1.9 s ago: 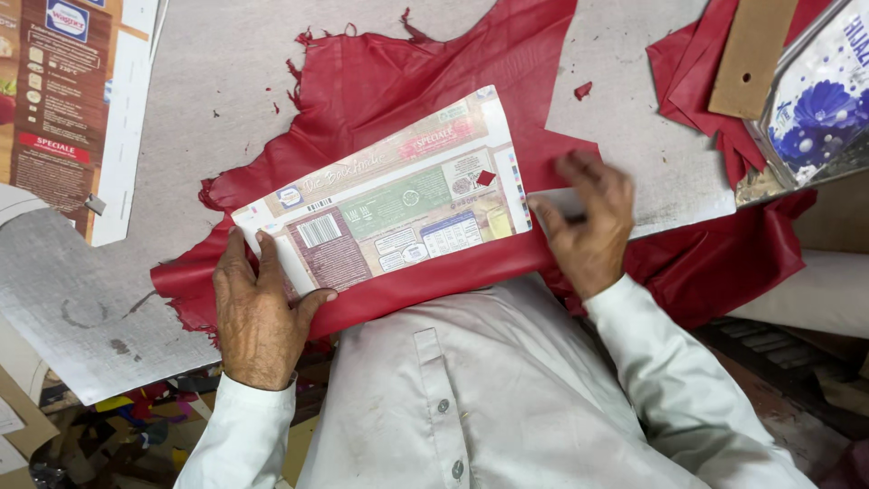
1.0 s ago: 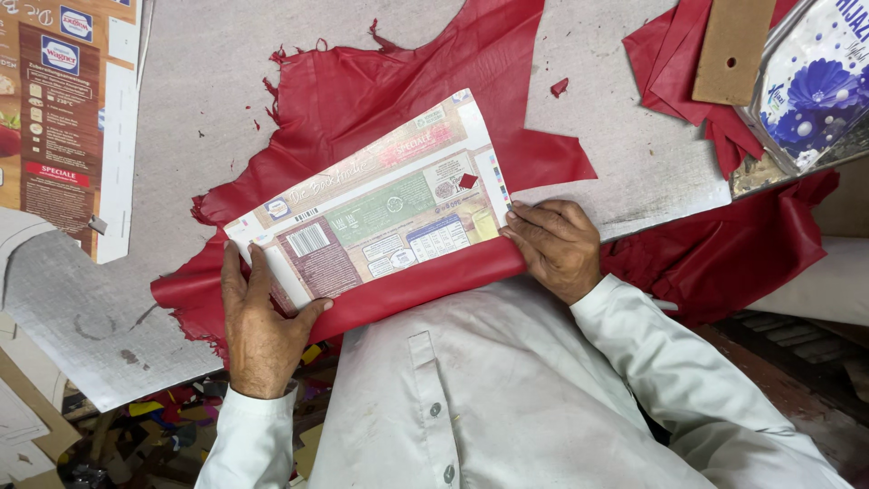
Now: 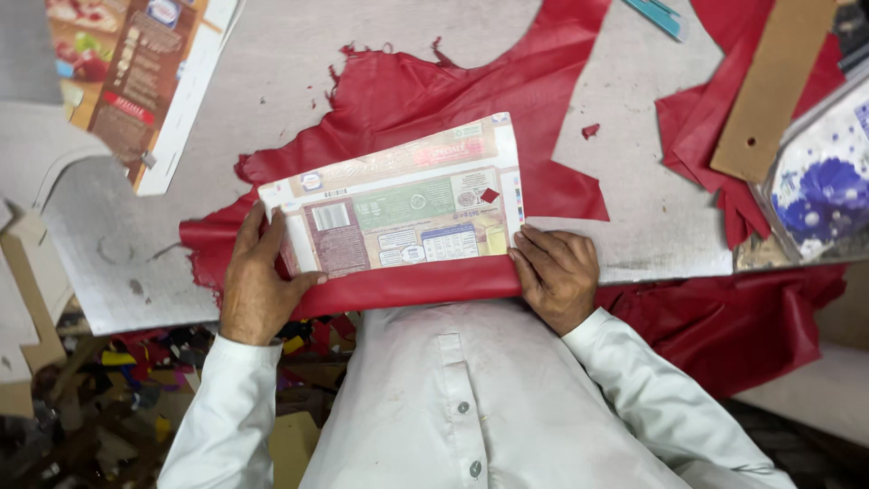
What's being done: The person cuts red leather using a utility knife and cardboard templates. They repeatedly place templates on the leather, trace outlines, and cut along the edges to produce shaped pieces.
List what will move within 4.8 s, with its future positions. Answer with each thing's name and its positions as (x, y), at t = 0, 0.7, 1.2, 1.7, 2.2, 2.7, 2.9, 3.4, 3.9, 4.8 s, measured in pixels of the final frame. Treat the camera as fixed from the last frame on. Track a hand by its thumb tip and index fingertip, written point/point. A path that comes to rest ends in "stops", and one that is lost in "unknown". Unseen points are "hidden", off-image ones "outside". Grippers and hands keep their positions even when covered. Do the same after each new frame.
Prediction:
printed cardboard template with green panel and barcode: (396, 206) (400, 203) (389, 203) (422, 197) (403, 195) (397, 196) (405, 200) (395, 208) stops
teal utility knife: (654, 14) outside (414, 120) (280, 172) (259, 87) hidden hidden hidden (656, 97) (531, 266)
left hand: (323, 281)/(277, 207) (417, 253)/(331, 180) (429, 246)/(342, 174) (451, 239)/(379, 189) (436, 242)/(361, 180) (426, 249)/(357, 199) (419, 243)/(357, 207) (429, 254)/(321, 199) (431, 250)/(367, 176) (492, 253)/(501, 131)
right hand: (513, 251)/(518, 237) outside (389, 130)/(374, 131) (313, 248)/(284, 262) (296, 169)/(263, 184) (281, 169)/(269, 170) (288, 171)/(272, 171) (437, 152)/(408, 143) (664, 109)/(655, 99) (530, 257)/(532, 236)

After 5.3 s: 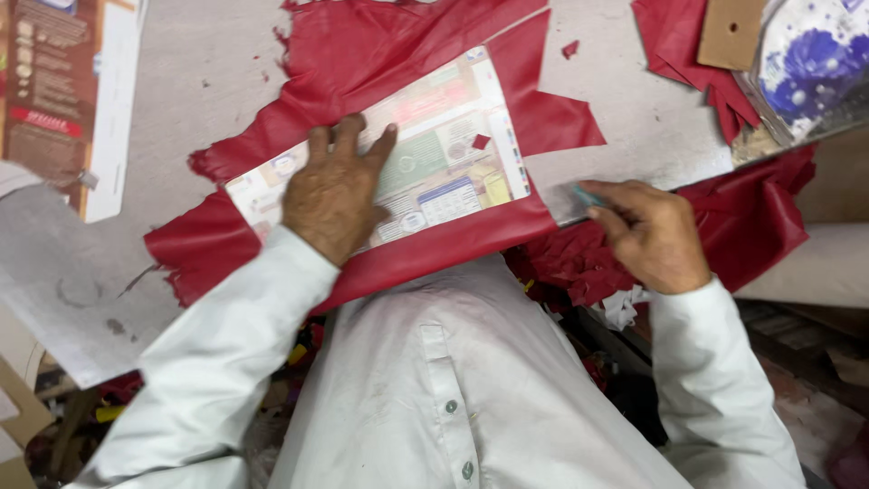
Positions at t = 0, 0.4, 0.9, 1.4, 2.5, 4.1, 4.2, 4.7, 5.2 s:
printed cardboard template with green panel and barcode: (387, 166) (371, 175) (385, 172) (396, 161) outside outside stops
teal utility knife: (587, 198) (406, 254) (408, 253) hidden (515, 160) (502, 277) (539, 237) (606, 26) (617, 59)
tapered red leather panel: hidden hidden hidden hidden (378, 167) (332, 132) (339, 127) (357, 138) (357, 138)
left hand: (381, 219)/(390, 126) (278, 228)/(318, 135) (292, 176)/(340, 125) (276, 192)/(330, 135) (43, 279)/outside (461, 143)/(476, 85) (458, 131)/(465, 76) outside outside
right hand: (579, 216)/(567, 190) (351, 279)/(313, 272) (345, 284)/(320, 268) (500, 233)/(471, 211) (487, 175)/(516, 139) (520, 276)/(493, 271) (517, 246)/(516, 240) (550, 25)/outside (571, 35)/outside

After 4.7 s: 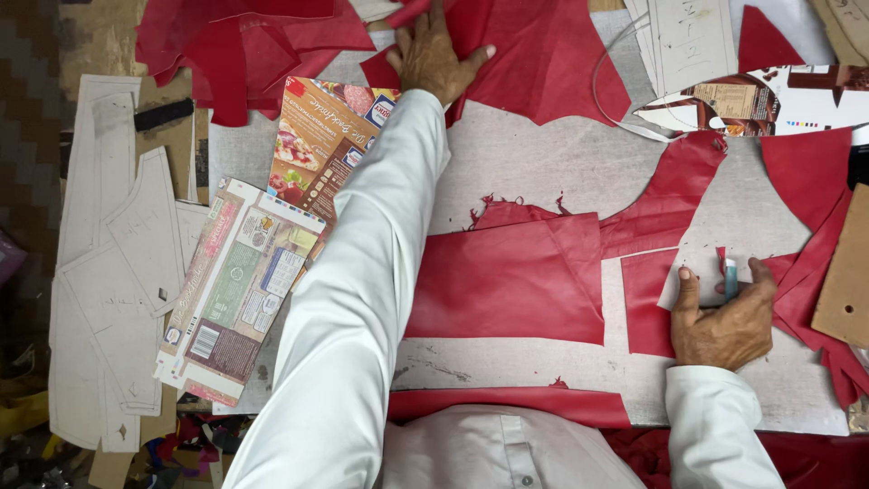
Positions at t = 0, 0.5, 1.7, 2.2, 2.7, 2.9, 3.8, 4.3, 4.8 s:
teal utility knife: (730, 278) (740, 310) stops
tapered red leather panel: (496, 283) (496, 283) (496, 283) (272, 43) hidden hidden hidden hidden hidden
folded red leather panel: (421, 48) (527, 108) (507, 319) (215, 30) (323, 119) (323, 119) (323, 119) hidden hidden
long curved red leather offcut: (631, 228) (631, 228) (631, 228) (569, 239) (597, 241) (594, 244) (557, 242) (553, 294) (558, 295)
left hand: (502, 45)/outside (542, 114)/(567, 111) (493, 263)/(499, 237) (179, 0)/(120, 32) (502, 257)/(487, 233) (499, 240)/(484, 237) (457, 257)/(453, 273) (444, 273)/(425, 276) (467, 278)/(445, 240)
right hand: (679, 264)/(755, 263) (705, 295)/(756, 275) (588, 289)/(598, 274) (496, 279)/(521, 276) (664, 308)/(703, 291) (674, 311)/(683, 301) (664, 183)/(670, 188) (607, 277)/(655, 243) (434, 392)/(462, 286)

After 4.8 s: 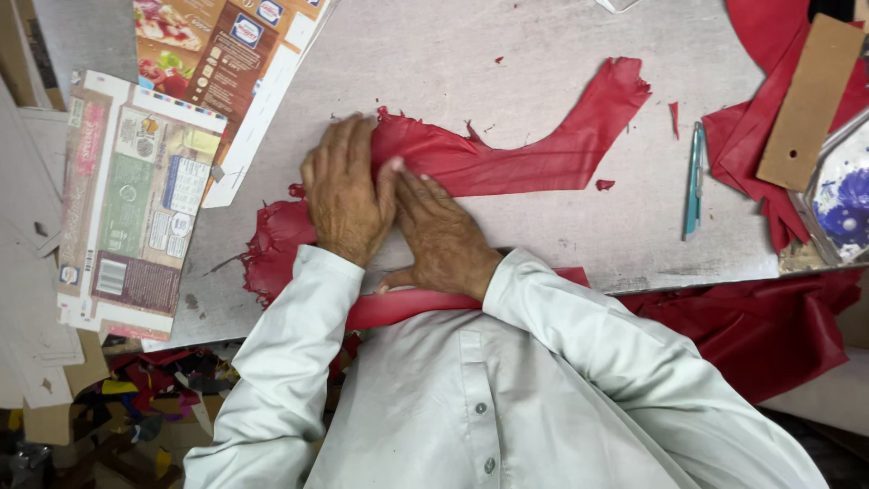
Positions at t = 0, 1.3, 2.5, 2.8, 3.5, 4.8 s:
teal utility knife: (694, 181) (694, 181) (706, 108) hidden hidden hidden
brown rectangular cardboard template with hole: (811, 103) (437, 187) (455, 177) (409, 176) (418, 181) (439, 185)
long curved red leather offcut: (502, 166) (442, 129) stops
left hand: (404, 165)/(373, 122) (391, 220)/(369, 193) (485, 237)/(472, 193) (492, 236)/(472, 192) (487, 235)/(470, 200) (495, 198)/(495, 155)
right hand: (383, 292)/(400, 175) (490, 212)/(496, 184) (716, 88)/(711, 77) (426, 188)/(388, 179) (399, 141)/(395, 142) (558, 237)/(545, 214)

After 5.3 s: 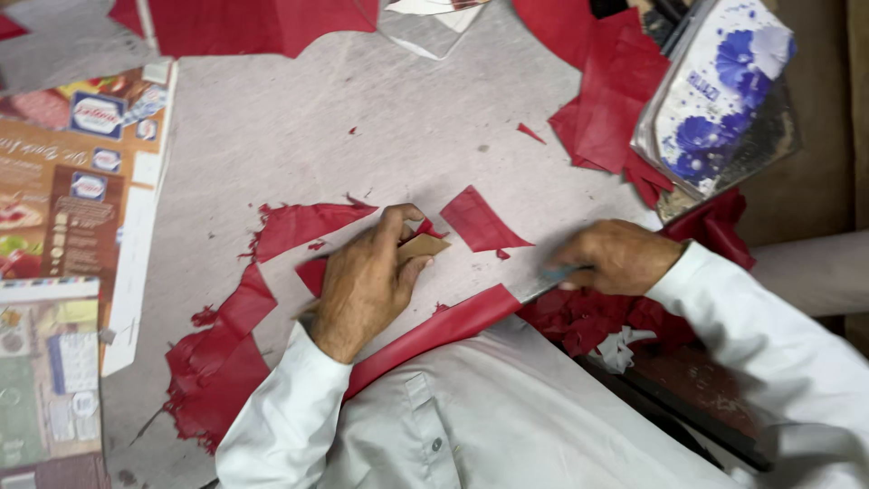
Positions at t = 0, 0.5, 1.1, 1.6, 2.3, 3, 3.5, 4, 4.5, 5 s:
teal utility knife: (554, 274) (693, 89) (424, 194) (486, 271) (496, 286) (444, 59) (490, 62) stops
brown rectangular cardboard template with hole: (418, 247) (627, 102) (618, 90) (610, 80) stops
large ragged red leather hide: (428, 333) (428, 333) (428, 333) (345, 385) (359, 382) (391, 243) (443, 244) (208, 149) (309, 179) (328, 193)
long curved red leather offcut: (306, 224) (306, 224) (224, 346) hidden hidden hidden hidden hidden hidden hidden
small angular red leather scrap: (479, 221) (503, 237) hidden hidden hidden hidden hidden hidden hidden hidden
left hand: (436, 262)/(425, 229) (494, 243)/(496, 210) (281, 343)/(269, 337) (253, 374)/(177, 352) (241, 401)/(189, 409) (130, 181)/(75, 187) (213, 236)/(283, 213) (27, 130)/outside (307, 291)/(273, 282) (297, 297)/(262, 291)
right hand: (565, 295)/(544, 268) (628, 110)/(646, 115) (402, 211)/(403, 201) (467, 308)/(467, 271) (482, 304)/(494, 288) (418, 85)/(442, 47) (354, 302)/(337, 237) (493, 177)/(459, 138) (530, 194)/(517, 161) (543, 206)/(559, 152)

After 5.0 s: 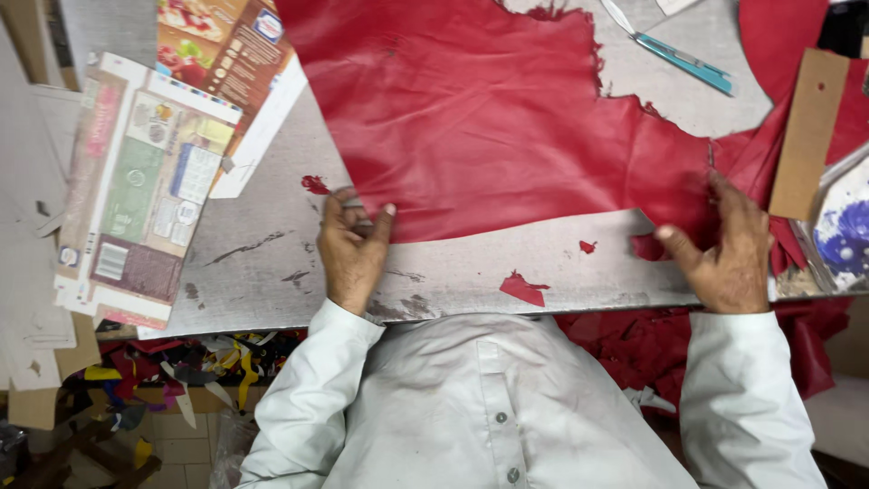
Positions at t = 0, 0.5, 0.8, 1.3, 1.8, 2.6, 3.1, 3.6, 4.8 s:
large ragged red leather hide: (482, 122) (484, 132) (482, 135) (475, 157) (454, 157) (430, 123) stops
rounded red leather panel: hidden hidden hidden hidden hidden outside outside outside (520, 292)
left hand: (390, 211)/(364, 192) (388, 209)/(376, 195) (386, 213)/(378, 195) (375, 239)/(368, 218) (360, 240)/(351, 226) (483, 252)/(472, 183) (440, 102)/(370, 22) (432, 255)/(398, 188) (248, 99)/(185, 50)
right hand: (664, 231)/(714, 183) (682, 246)/(719, 217) (707, 282)/(725, 227) (616, 284)/(663, 243) (578, 160)/(656, 113) (410, 32)/outside outside outside (615, 295)/(587, 260)

